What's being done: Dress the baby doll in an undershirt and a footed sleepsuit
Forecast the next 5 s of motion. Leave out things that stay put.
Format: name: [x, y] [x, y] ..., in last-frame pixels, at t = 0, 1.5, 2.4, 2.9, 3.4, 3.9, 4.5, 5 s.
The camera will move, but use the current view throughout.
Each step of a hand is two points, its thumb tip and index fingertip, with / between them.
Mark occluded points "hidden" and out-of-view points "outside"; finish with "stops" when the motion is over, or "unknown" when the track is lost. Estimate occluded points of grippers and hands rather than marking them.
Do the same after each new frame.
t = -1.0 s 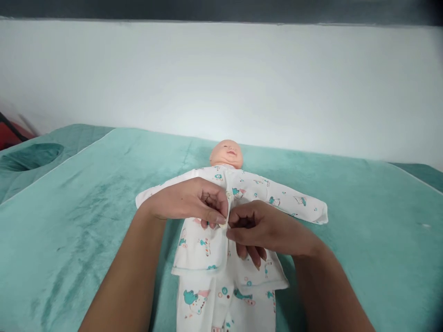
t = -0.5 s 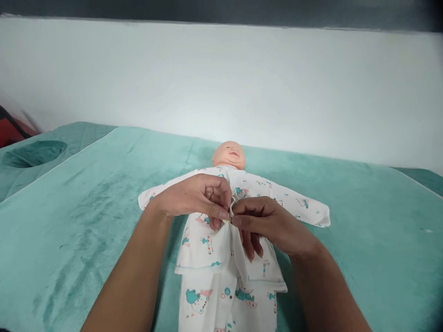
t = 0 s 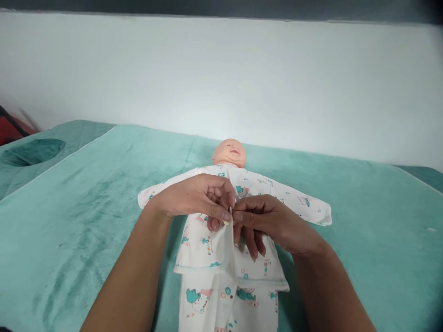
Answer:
white patterned baby shirt: [230, 225] [230, 223] [231, 219] [230, 218] [227, 217] [227, 213] [228, 210] [229, 207]
left hand: [232, 219]/[230, 208] [229, 184]/[225, 185] [233, 173]/[240, 170] [232, 176]/[242, 178] [223, 168]/[231, 168] [152, 197]/[142, 192] [132, 194]/[126, 187] [128, 201]/[122, 188]
right hand: [232, 216]/[234, 232] [244, 191]/[249, 194] [246, 176]/[234, 166] [258, 182]/[252, 177] [317, 200]/[320, 204] [321, 205]/[319, 197] [315, 204]/[318, 186] [316, 203]/[321, 188]

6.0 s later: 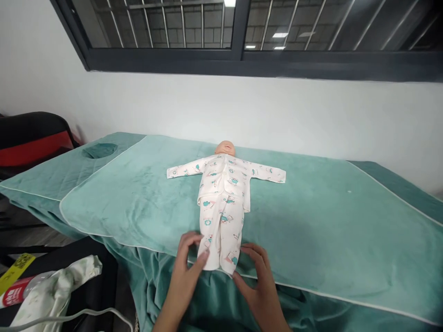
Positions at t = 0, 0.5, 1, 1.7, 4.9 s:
white patterned baby pants: [221, 232] [224, 238] [222, 241] [232, 214] [232, 214]
left hand: [205, 250]/[204, 242] [208, 277]/[217, 272] [217, 292]/[221, 290] [207, 209]/[208, 212] unknown
right hand: [235, 270]/[240, 254] [256, 287]/[264, 299] [254, 292]/[257, 301] [258, 179]/[257, 181] [292, 180]/[293, 174]

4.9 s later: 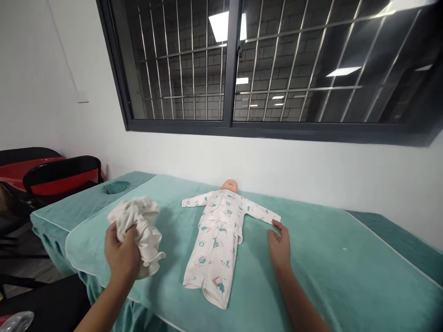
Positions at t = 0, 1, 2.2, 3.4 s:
crumpled white garment: hidden [276, 225] [275, 234] [275, 234]
right hand: [268, 229]/[272, 222] [278, 221]/[277, 198] [228, 191]/[230, 196] [228, 200]/[231, 204]

